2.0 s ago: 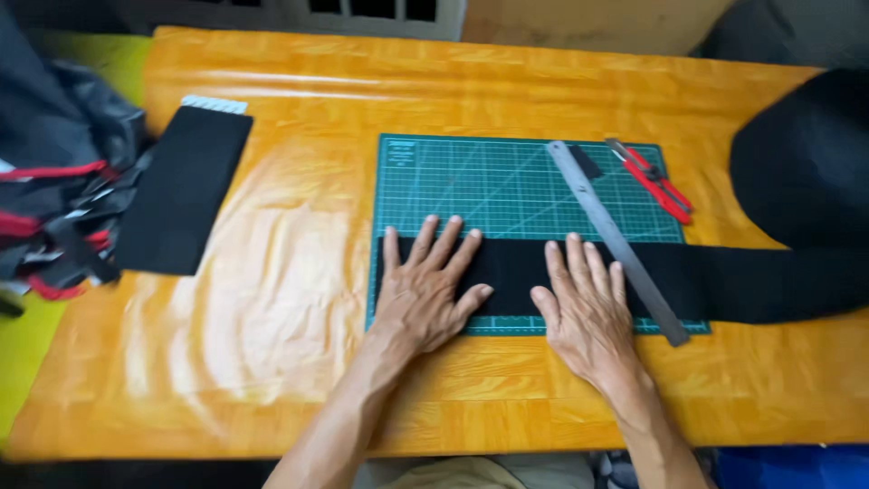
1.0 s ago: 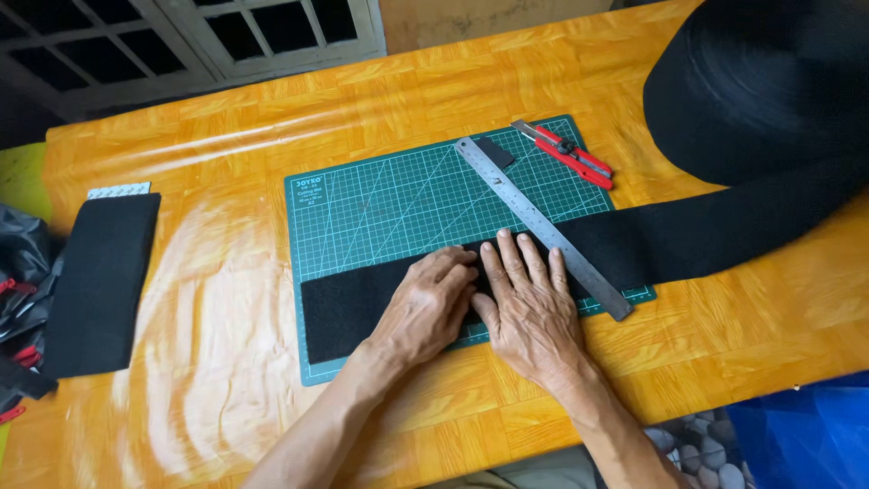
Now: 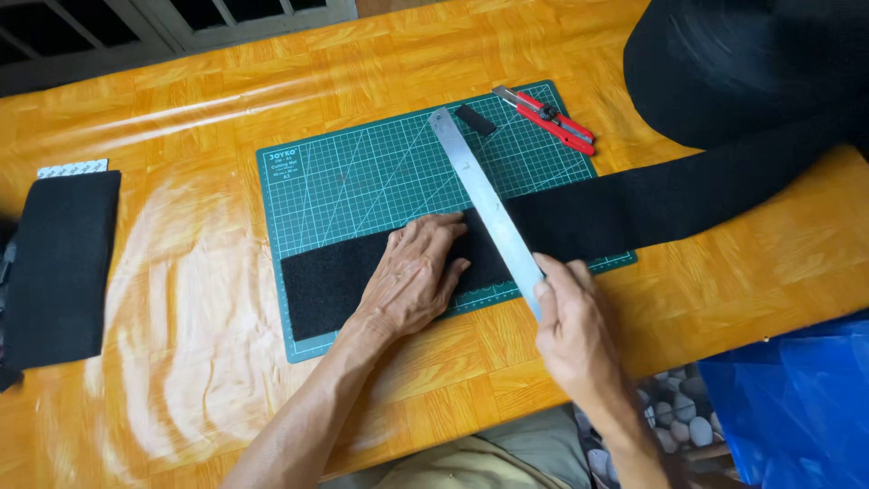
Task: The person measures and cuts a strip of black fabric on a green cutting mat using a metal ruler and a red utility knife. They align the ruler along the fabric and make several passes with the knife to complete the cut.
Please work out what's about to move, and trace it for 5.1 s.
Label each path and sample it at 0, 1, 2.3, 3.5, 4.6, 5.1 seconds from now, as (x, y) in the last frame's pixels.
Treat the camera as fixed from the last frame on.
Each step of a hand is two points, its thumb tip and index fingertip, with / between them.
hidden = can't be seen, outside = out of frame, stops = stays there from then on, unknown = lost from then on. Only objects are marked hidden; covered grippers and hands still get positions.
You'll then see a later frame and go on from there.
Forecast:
metal ruler: (494, 215) (466, 268) (474, 264) stops
left hand: (462, 262)/(465, 232) (470, 270)/(458, 228) (482, 269)/(469, 216) stops
right hand: (544, 286)/(535, 255) (496, 266)/(481, 223) (499, 268)/(492, 218) (507, 283)/(510, 231) (486, 358)/(500, 323) (488, 358)/(499, 325)

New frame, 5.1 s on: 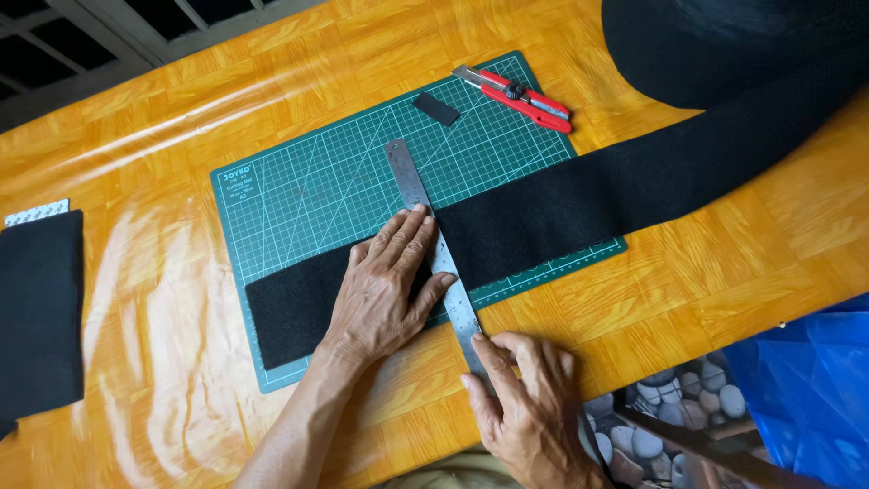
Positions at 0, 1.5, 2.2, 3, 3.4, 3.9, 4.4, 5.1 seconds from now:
red utility knife: (516, 98) (516, 98) (516, 98) (516, 98) (516, 98) (516, 98) (507, 90) (473, 252)
left hand: (451, 278)/(433, 218) (449, 282)/(432, 219) (449, 283)/(432, 218) (448, 284)/(433, 218) (449, 283)/(436, 242) (450, 291)/(438, 241) (447, 279)/(436, 245) (448, 281)/(431, 247)
right hand: (463, 377)/(473, 339) (467, 379)/(476, 339) (468, 380)/(475, 340) (467, 380)/(474, 341) (467, 378)/(473, 342) (472, 369)/(477, 329) (514, 93)/(521, 70) (474, 279)/(477, 222)

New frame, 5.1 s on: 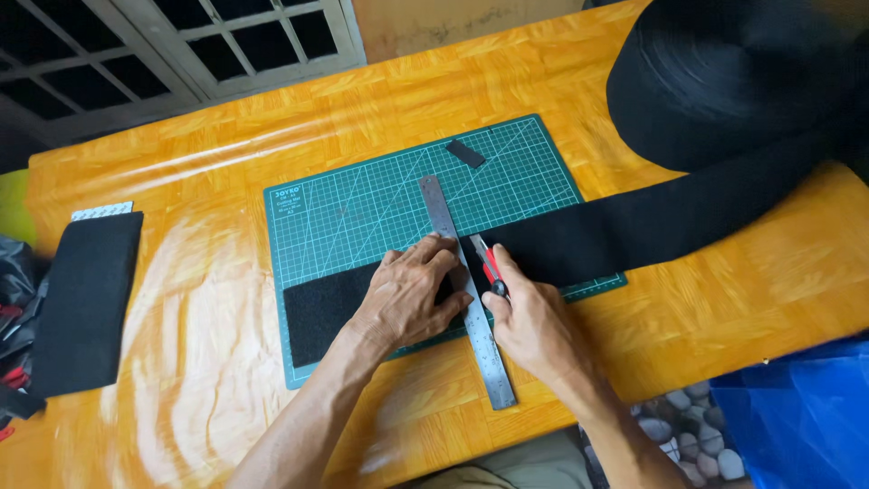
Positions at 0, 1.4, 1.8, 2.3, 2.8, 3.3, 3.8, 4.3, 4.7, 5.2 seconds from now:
red utility knife: (494, 274) (473, 282) (474, 281) (473, 283) (474, 282) (482, 299) (495, 335) (505, 370) (525, 317) (476, 273)
right hand: (493, 300)/(497, 252) (464, 290)/(465, 245) (465, 292)/(468, 246) (462, 292)/(466, 247) (464, 292)/(466, 245) (473, 310)/(470, 262) (484, 348)/(483, 294) (491, 387)/(494, 330) (519, 341)/(525, 281) (474, 284)/(470, 241)

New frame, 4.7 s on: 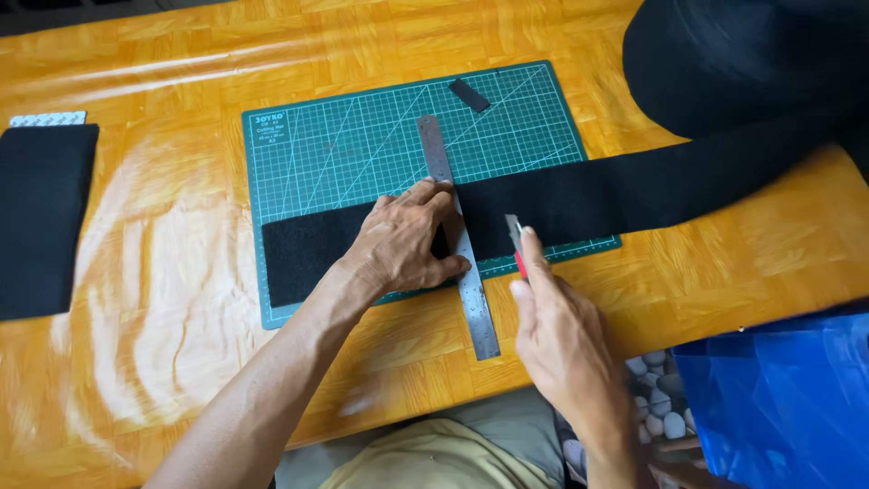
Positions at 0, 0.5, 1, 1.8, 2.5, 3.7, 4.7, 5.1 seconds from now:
red utility knife: (524, 266) (473, 220) (466, 228) (480, 271) (501, 257) (465, 229) (497, 317) (486, 221)
left hand: (464, 269)/(447, 218) (462, 265)/(446, 221) (460, 260)/(452, 211) (462, 265)/(446, 219) (466, 268)/(448, 216) (462, 263)/(450, 212) (464, 266)/(450, 214) (456, 232)/(449, 217)
right hand: (513, 292)/(525, 231) (469, 232)/(468, 187) (462, 245)/(459, 191) (477, 289)/(472, 230) (497, 294)/(499, 226) (461, 239)/(461, 191) (493, 337)/(489, 276) (482, 238)/(483, 189)

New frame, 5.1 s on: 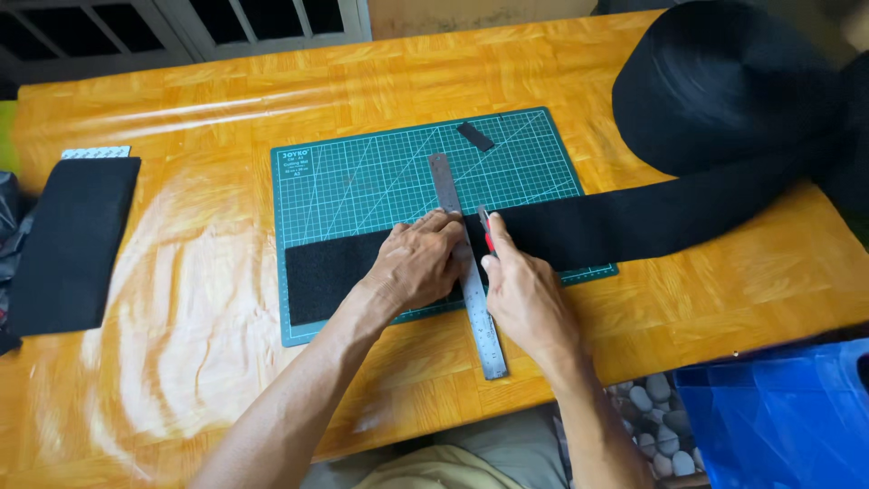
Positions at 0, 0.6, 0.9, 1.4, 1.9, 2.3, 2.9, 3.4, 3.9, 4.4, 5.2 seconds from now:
red utility knife: (493, 247) (476, 253) (488, 291) (509, 341) (476, 247) (477, 252) (505, 344) (484, 244) (478, 254) (503, 338) (478, 246)
left hand: (464, 258)/(458, 244) (469, 275)/(460, 243) (467, 279)/(457, 244) stops
right hand: (490, 262)/(490, 218) (466, 266)/(466, 221) (481, 300)/(479, 253) (500, 358)/(501, 295) (472, 257)/(473, 217) (471, 267)/(470, 221) (494, 368)/(498, 307) (480, 258)/(483, 215) (471, 268)/(470, 221) (490, 356)/(494, 298) (473, 257)/(474, 215)

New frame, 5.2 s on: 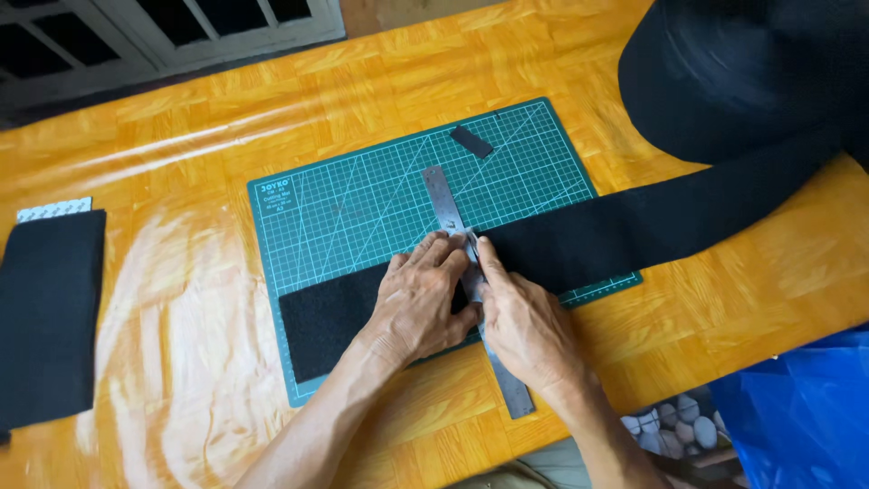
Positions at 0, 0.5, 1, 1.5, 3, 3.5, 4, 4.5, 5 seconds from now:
red utility knife: (490, 273) (500, 304) (537, 377) (499, 273) (500, 274) (489, 277) (511, 329) (569, 304) (545, 258)
right hand: (486, 287)/(482, 237) (488, 317)/(487, 265) (534, 410)/(522, 333) (493, 284)/(490, 236) (503, 297)/(495, 238) (484, 295)/(478, 244) (505, 349)/(498, 289) (544, 341)/(566, 295) (530, 272)/(539, 243)

